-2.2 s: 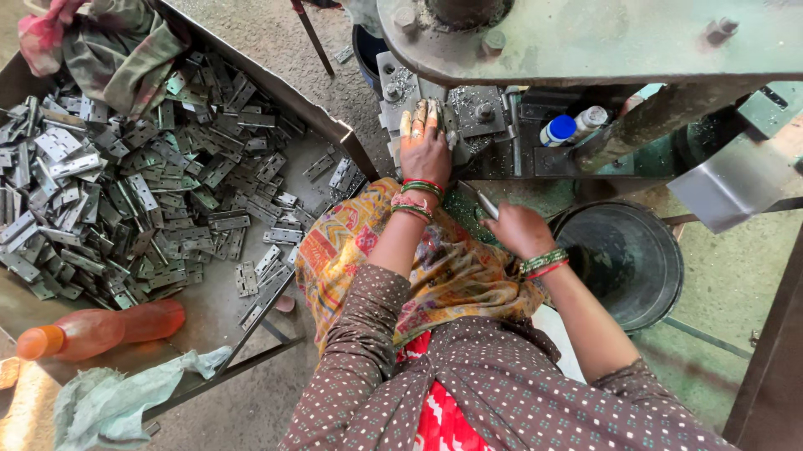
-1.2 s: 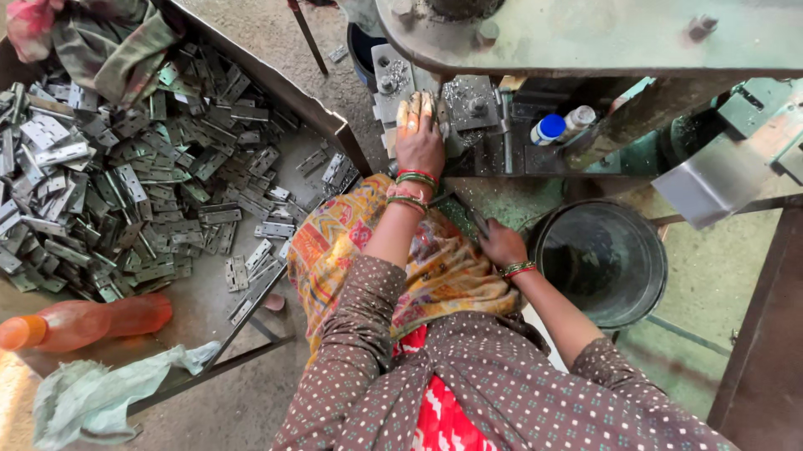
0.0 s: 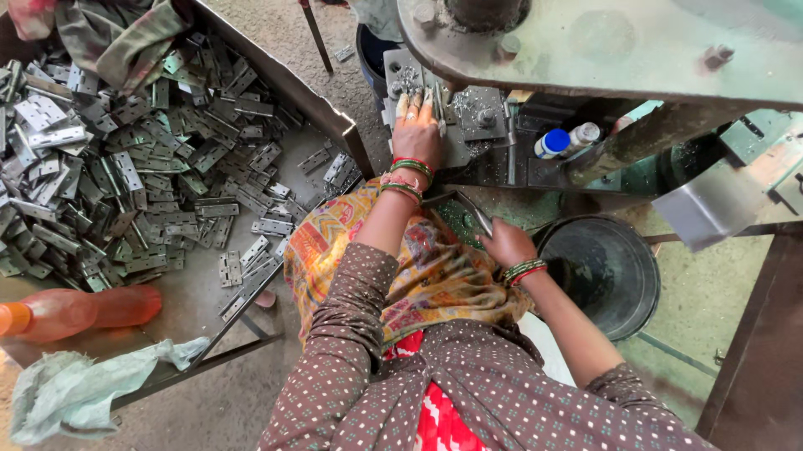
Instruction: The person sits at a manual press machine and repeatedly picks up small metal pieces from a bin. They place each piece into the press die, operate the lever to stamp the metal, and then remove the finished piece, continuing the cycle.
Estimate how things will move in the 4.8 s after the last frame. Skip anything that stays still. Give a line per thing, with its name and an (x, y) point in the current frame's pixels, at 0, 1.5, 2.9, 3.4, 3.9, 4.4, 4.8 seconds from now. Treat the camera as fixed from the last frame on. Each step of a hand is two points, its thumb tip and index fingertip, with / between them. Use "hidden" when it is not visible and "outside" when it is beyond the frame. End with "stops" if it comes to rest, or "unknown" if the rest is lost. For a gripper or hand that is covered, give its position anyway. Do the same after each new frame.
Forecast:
metal press lever handle: (482, 220) (481, 229) (462, 200) (466, 199) (468, 207) (468, 197) (466, 197)
left hand: (442, 123)/(432, 119) (431, 108)/(430, 108) (205, 204)/(195, 186) (198, 239)/(188, 226) (230, 231)/(215, 210) (222, 235)/(220, 230) (220, 241)/(209, 231)
right hand: (478, 236)/(494, 229) (480, 244)/(491, 243) (477, 199)/(484, 190) (476, 198)/(484, 191) (479, 206)/(487, 198) (478, 196)/(488, 192) (478, 193)/(485, 190)

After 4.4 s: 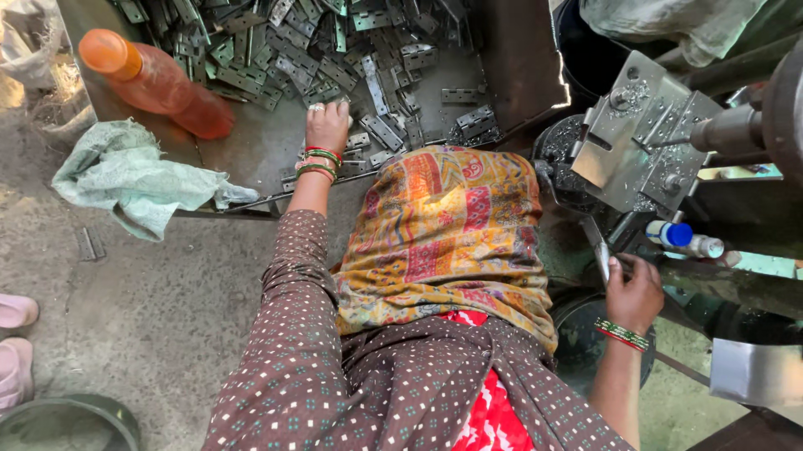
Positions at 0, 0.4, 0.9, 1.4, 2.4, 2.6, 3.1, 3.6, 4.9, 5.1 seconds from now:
metal press lever handle: (600, 252) (599, 251) (599, 250) (607, 258) (602, 260) (582, 262) (571, 265) (555, 270) (565, 267) (569, 265)
small steel hinge: (325, 95) (340, 102) (418, 158) (618, 180) (631, 169) (637, 163) (637, 172) (633, 161) (648, 138) (642, 138)
left hand: (339, 112)/(340, 107) (332, 116)/(331, 100) (401, 182)/(395, 154) (583, 192)/(584, 170) (622, 175)/(623, 165) (620, 179)/(620, 170) (620, 182)/(630, 165) (627, 170)/(637, 146) (636, 152)/(632, 148) (632, 148)/(627, 145)
right hand: (613, 259)/(621, 261) (615, 257)/(621, 258) (606, 262)/(614, 260) (606, 263)/(617, 263) (599, 265)/(612, 262) (572, 271)/(588, 271) (556, 275)/(576, 276) (548, 282)/(559, 282) (555, 273)/(569, 277) (555, 274)/(572, 279)

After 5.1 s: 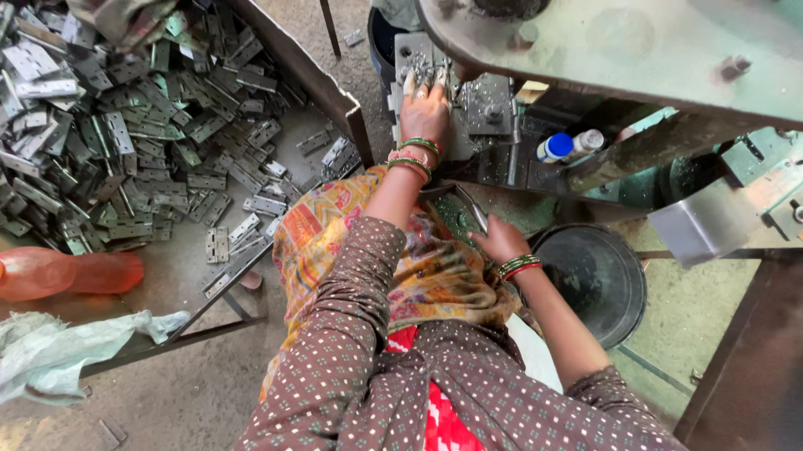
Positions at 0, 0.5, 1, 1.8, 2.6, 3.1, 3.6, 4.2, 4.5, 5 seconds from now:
metal press lever handle: (479, 218) (476, 223) (482, 201) (479, 205) (479, 205) (476, 225) (481, 216) (481, 207) (476, 229) (484, 216)
small steel hinge: (445, 88) (448, 70) (447, 131) (456, 135) (457, 129) (452, 115) (455, 118) (451, 105) (450, 98) (451, 87)
left hand: (442, 100)/(442, 100) (443, 99)/(445, 101) (449, 157)/(449, 149) (441, 144)/(441, 134) (454, 151)/(449, 128) (446, 132)/(445, 116) (450, 136)/(447, 123) (448, 123)/(445, 107) (448, 113)/(442, 98) (450, 107)/(446, 102)
right hand: (471, 232)/(490, 227) (473, 241)/(484, 230) (485, 204)/(498, 192) (488, 204)/(499, 196) (487, 205)/(497, 198) (469, 231)/(487, 230) (473, 228)/(493, 224) (474, 230)/(495, 223) (472, 236)/(483, 230) (476, 230)/(495, 223)

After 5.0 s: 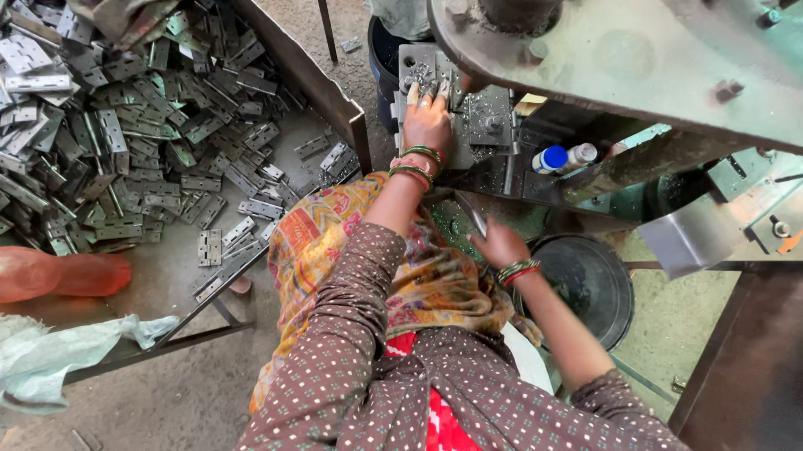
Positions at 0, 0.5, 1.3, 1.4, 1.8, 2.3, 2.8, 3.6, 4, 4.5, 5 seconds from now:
metal press lever handle: (478, 222) (478, 225) (467, 201) (469, 200) (466, 201) (490, 203) (492, 203) (484, 208) (483, 208) (483, 210) (477, 235)
small steel hinge: hidden hidden hidden hidden hidden hidden (265, 126) (393, 135) (465, 149) (462, 126) (461, 123)
left hand: (448, 114)/(444, 110) (449, 129)/(445, 123) (330, 255)/(339, 244) (344, 258)/(352, 248) (339, 250)/(333, 236) (270, 138)/(262, 118) (289, 140)/(283, 127) (384, 145)/(380, 123) (459, 189)/(454, 166) (455, 146)/(453, 135) (453, 143)/(453, 136)
right hand: (470, 235)/(489, 229) (471, 241)/(489, 231) (484, 206)/(487, 205) (485, 202)/(489, 202) (486, 205)/(490, 205) (507, 205)/(513, 206) (508, 211)/(514, 213) (482, 222)/(504, 224) (480, 224)/(499, 228) (477, 225)/(499, 231) (474, 247)/(486, 244)

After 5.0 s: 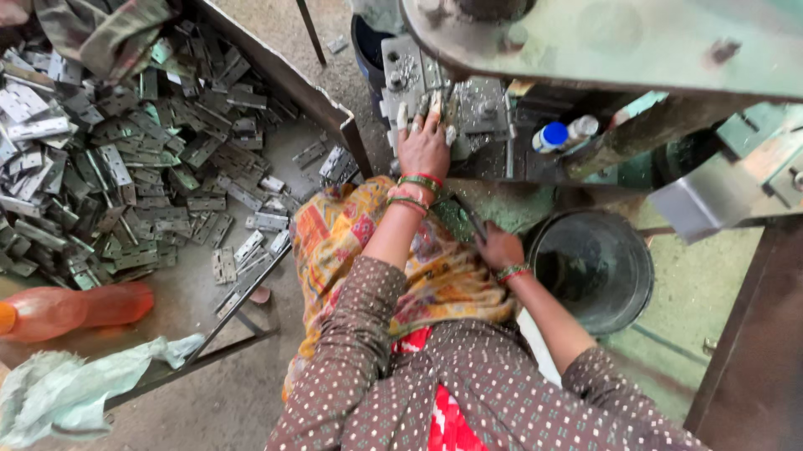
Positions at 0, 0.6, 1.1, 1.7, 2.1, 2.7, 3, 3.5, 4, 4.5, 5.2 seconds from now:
metal press lever handle: (476, 223) (471, 221) (479, 219) (481, 208) (480, 216) (471, 223) (475, 217) (475, 220) (475, 227) (479, 205) (479, 212)
small steel hinge: (444, 113) (443, 107) (442, 94) (441, 102) (440, 108) (436, 99) (438, 101) (434, 88) (435, 90) (437, 78) (437, 83)
left hand: (439, 134)/(438, 127) (441, 132)/(438, 121) (438, 116)/(437, 113) (440, 128)/(437, 124) (439, 130)/(437, 127) (439, 127)/(434, 127) (437, 127)/(435, 123) (432, 114)/(432, 109) (429, 110)/(432, 102) (429, 106)/(432, 92) (430, 106)/(433, 93)
right hand: (474, 236)/(486, 232) (470, 230)/(482, 226) (474, 231)/(489, 228) (476, 226)/(496, 219) (474, 229)/(492, 224) (471, 230)/(482, 224) (471, 232)/(487, 222) (472, 232)/(486, 226) (473, 234)/(486, 231) (473, 224)/(494, 217) (475, 229)/(493, 224)

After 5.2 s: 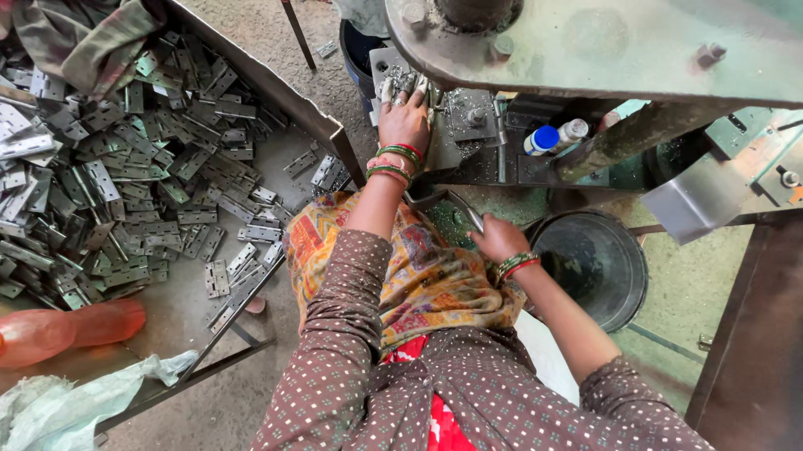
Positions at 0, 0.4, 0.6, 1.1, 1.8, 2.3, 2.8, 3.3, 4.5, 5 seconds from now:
small steel hinge: (429, 90) (429, 91) (427, 97) (438, 147) (432, 143) (433, 145) (434, 116) (434, 121) (432, 125) (427, 99)
left hand: (423, 113)/(425, 101) (422, 112)/(424, 98) (430, 122)/(425, 119) (438, 180)/(436, 157) (416, 161)/(417, 130) (439, 175)/(432, 155) (432, 141)/(424, 128) (429, 144)/(424, 127) (427, 141)/(425, 125) (432, 130)/(425, 131)
right hand: (471, 235)/(489, 230) (468, 240)/(486, 238) (483, 206)/(495, 196) (487, 203)/(496, 198) (487, 205)/(494, 201) (485, 207)/(492, 205) (480, 211)/(490, 208) (466, 229)/(485, 220) (466, 240)/(481, 236) (467, 240)/(478, 228)

